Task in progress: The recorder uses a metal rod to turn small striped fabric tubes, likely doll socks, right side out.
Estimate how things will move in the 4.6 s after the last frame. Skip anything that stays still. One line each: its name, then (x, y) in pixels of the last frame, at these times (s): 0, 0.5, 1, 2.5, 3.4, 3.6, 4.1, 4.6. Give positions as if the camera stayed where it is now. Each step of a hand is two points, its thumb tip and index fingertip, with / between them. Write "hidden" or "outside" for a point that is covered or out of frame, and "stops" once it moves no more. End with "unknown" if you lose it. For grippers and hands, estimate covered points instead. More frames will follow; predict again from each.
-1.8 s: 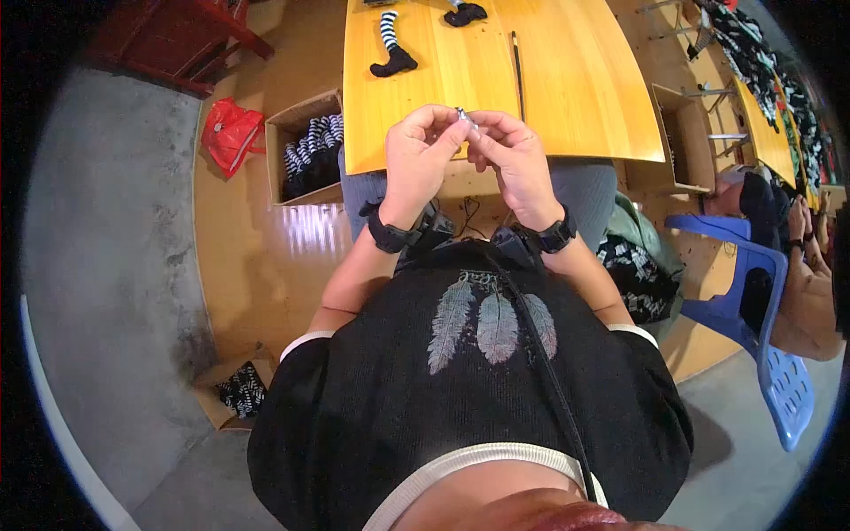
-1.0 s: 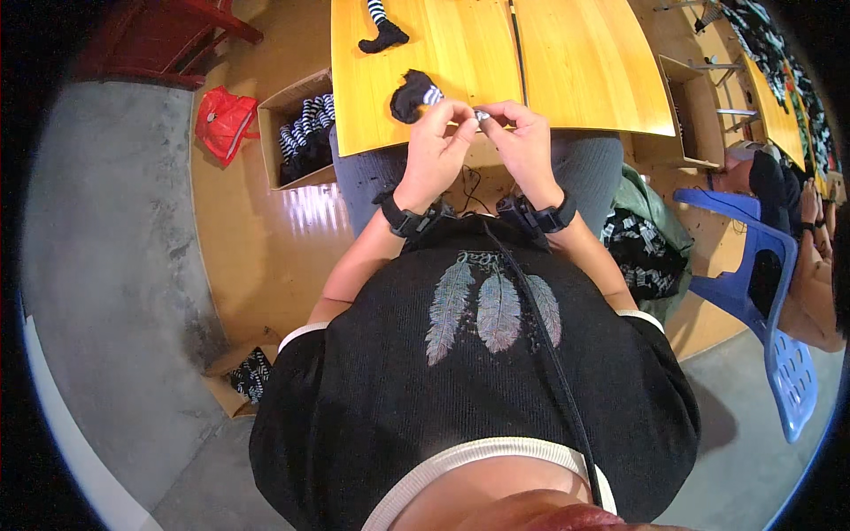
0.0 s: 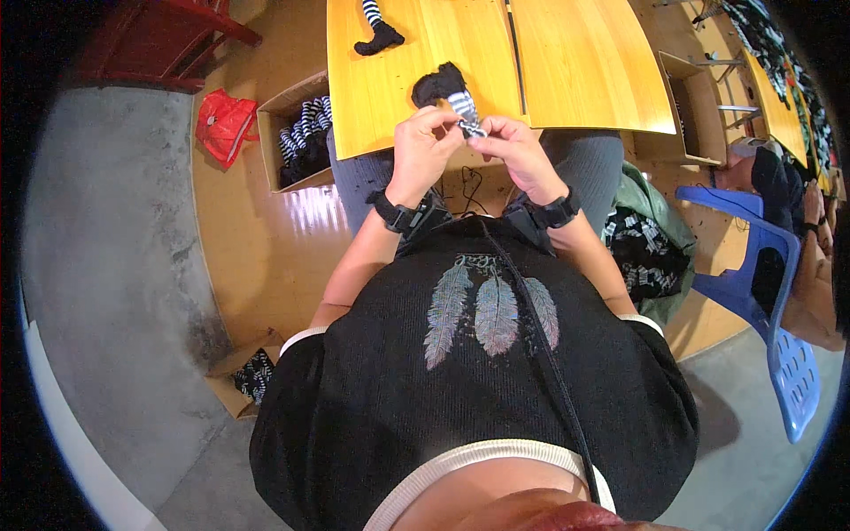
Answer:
striped doll sock with black foot: (458, 101) (443, 98) (470, 116) (457, 112) (469, 110) stops
right hand: (472, 144)/(479, 144) (480, 126)/(488, 114) (487, 133)/(480, 123) (478, 134)/(468, 122) (483, 129)/(486, 124) (486, 133)/(491, 128) (478, 140)/(479, 121) (492, 132)/(500, 136)

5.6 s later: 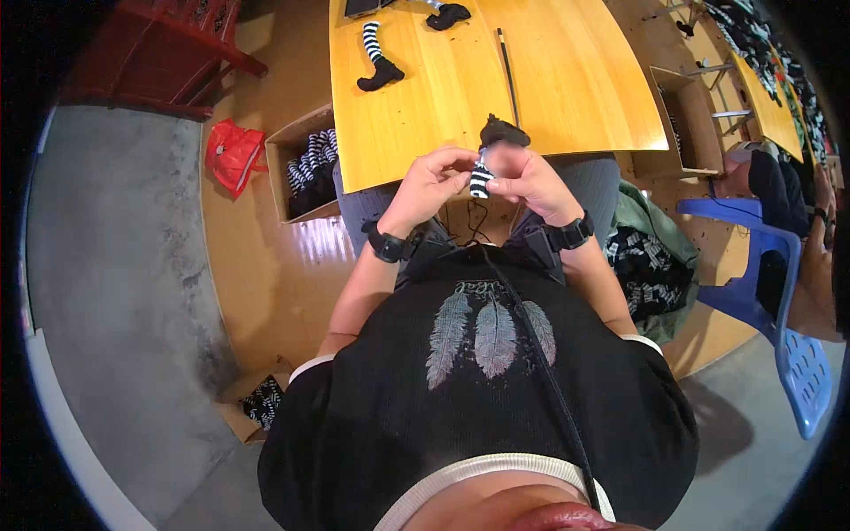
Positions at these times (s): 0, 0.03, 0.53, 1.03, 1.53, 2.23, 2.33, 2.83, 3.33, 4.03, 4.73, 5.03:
striped doll sock with black foot: (485, 159) (483, 161) (470, 156) (474, 154) (482, 166) (473, 179) (473, 179) (472, 171) (482, 168) (477, 184) (416, 132) (418, 133)
left hand: (470, 175)/(474, 160) (471, 176)/(475, 163) (461, 171)/(458, 164) (467, 167)/(467, 162) (468, 159)/(471, 157) (468, 154)/(471, 154) (468, 154)/(470, 153) (462, 149)/(465, 148) (469, 145)/(472, 145) (484, 152)/(490, 149) (402, 106)/(422, 121) (402, 105)/(422, 117)
right hand: (491, 182)/(495, 173) (490, 186)/(492, 174) (483, 180)/(485, 167) (486, 169)/(497, 168) (492, 161)/(493, 163) (490, 167)/(497, 166) (486, 168)/(493, 167) (488, 168)/(501, 168) (488, 162)/(496, 162) (509, 165)/(510, 173) (506, 129)/(513, 118) (525, 116)/(523, 105)

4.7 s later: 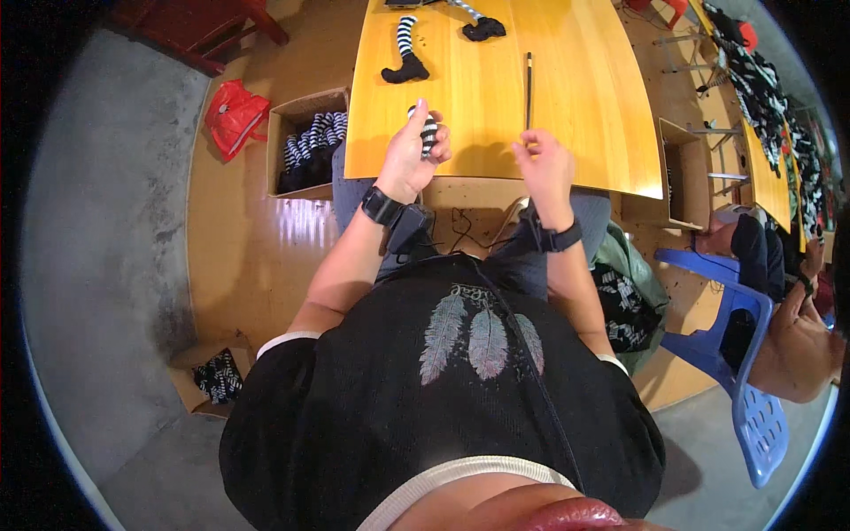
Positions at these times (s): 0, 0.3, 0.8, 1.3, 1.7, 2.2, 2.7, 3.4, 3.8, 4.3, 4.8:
striped doll sock with black foot: (426, 133) (428, 134) (416, 118) (426, 118) (430, 116) (439, 110) (442, 113) (454, 134) (450, 134) (439, 118) (491, 124)
thin dark metal rod: (529, 100) (514, 102) (477, 167) (479, 179) (481, 175) (484, 189) (480, 176) (481, 197) (481, 197) (478, 189) (484, 194)
left hand: (420, 104)/(435, 123) (419, 103)/(435, 119) (392, 87)/(425, 102) (404, 80)/(433, 100) (410, 78)/(437, 100) (438, 93)/(457, 130) (442, 96)/(464, 122) (424, 84)/(456, 116) (447, 99)/(458, 121) (413, 66)/(447, 91) (499, 122)/(513, 161)
right hand: (512, 148)/(521, 140) (532, 140)/(532, 129) (518, 224)/(515, 223) (509, 225)/(504, 237) (510, 220)/(503, 233) (505, 220)/(500, 241) (497, 203)/(494, 222) (493, 216)/(488, 232) (492, 210)/(488, 226) (498, 217)/(493, 229) (504, 206)/(496, 207)

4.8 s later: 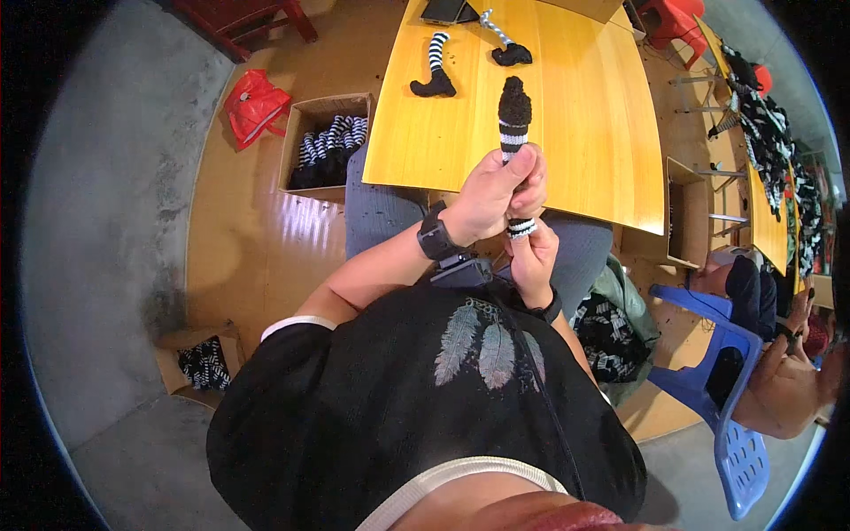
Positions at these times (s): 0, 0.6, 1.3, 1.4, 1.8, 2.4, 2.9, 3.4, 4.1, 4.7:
striped doll sock with black foot: (514, 146) (470, 139) (498, 150) (495, 150) (483, 150) (480, 147) (497, 143) (501, 150) stops
thin dark metal rod: (504, 209) (509, 215) (511, 217) (511, 217) (512, 218) (510, 216) hidden hidden hidden (539, 253)
left hand: (522, 145)/(530, 183) (434, 71)/(474, 90) (506, 127)/(514, 161) (500, 126)/(509, 159) (475, 92)/(495, 122) (453, 80)/(482, 111) (509, 132)/(516, 169) (498, 123)/(522, 155) (481, 110)/(484, 124) (482, 129)/(465, 70)
right hand: (515, 225)/(506, 225) (511, 238)/(512, 249) (513, 229)/(501, 242) (514, 225)/(501, 239) (514, 236)/(518, 254) (513, 236)/(511, 253) (512, 223)/(499, 234) (513, 223)/(503, 234) (512, 231)/(513, 232) (543, 227)/(526, 254)

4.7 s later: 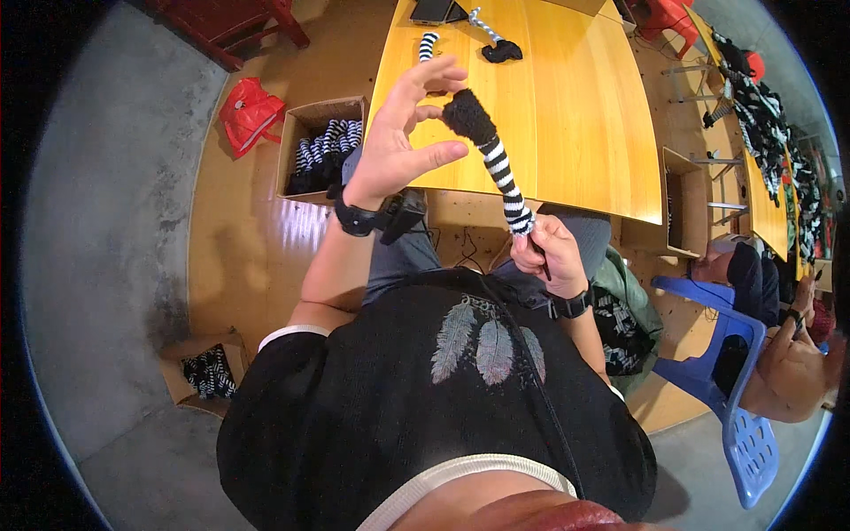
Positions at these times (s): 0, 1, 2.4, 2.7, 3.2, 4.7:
striped doll sock with black foot: (491, 151) (477, 153) (488, 165) (496, 171) (488, 166) (500, 160)
left hand: (472, 126)/(453, 69) (454, 128)/(442, 143) (461, 131)/(463, 134) (485, 154)/(475, 161) (458, 128)/(466, 107) (490, 148)/(471, 168)
right hand: (540, 221)/(524, 250) (510, 230)/(512, 241) (516, 235)/(526, 246) (511, 236)/(503, 246) (533, 225)/(520, 250) (524, 222)/(530, 225)

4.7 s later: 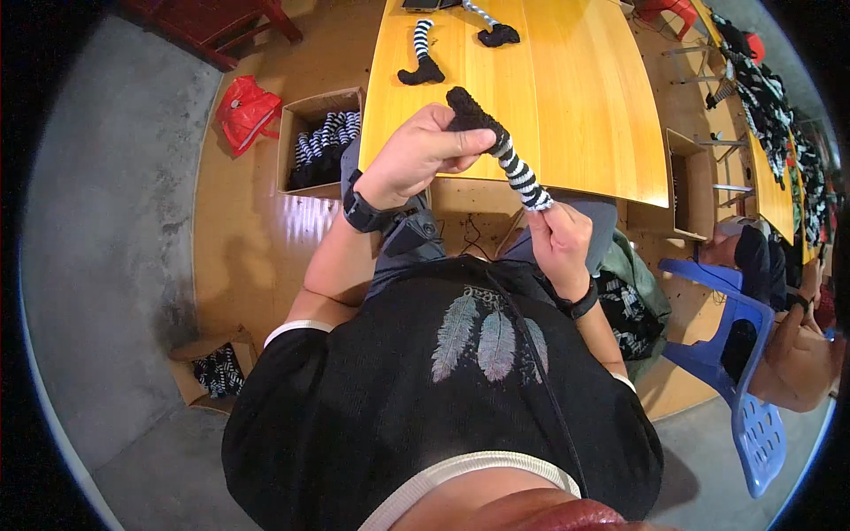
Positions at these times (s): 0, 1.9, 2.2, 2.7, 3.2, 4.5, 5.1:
striped doll sock with black foot: (502, 146) (502, 150) (484, 151) (480, 155) (451, 99) (403, 56) (403, 56)
thin dark metal rod: hidden hidden hidden hidden (516, 172) (515, 127) (515, 127)
inside-out striped doll sock: (493, 24) (493, 24) (493, 24) (493, 24) (493, 24) (493, 24) (512, 20)
left hand: (491, 135)/(472, 155) (503, 158)/(482, 181) (458, 126)/(465, 133) (441, 103)/(446, 131) (396, 88)/(410, 102) (430, 169)/(441, 167) (399, 177)/(410, 176)
right hand: (529, 208)/(535, 211) (517, 209)/(508, 221) (516, 211)/(515, 221) (512, 220)/(506, 231) (530, 201)/(525, 220) (495, 52)/(497, 48) (522, 19)/(516, 19)

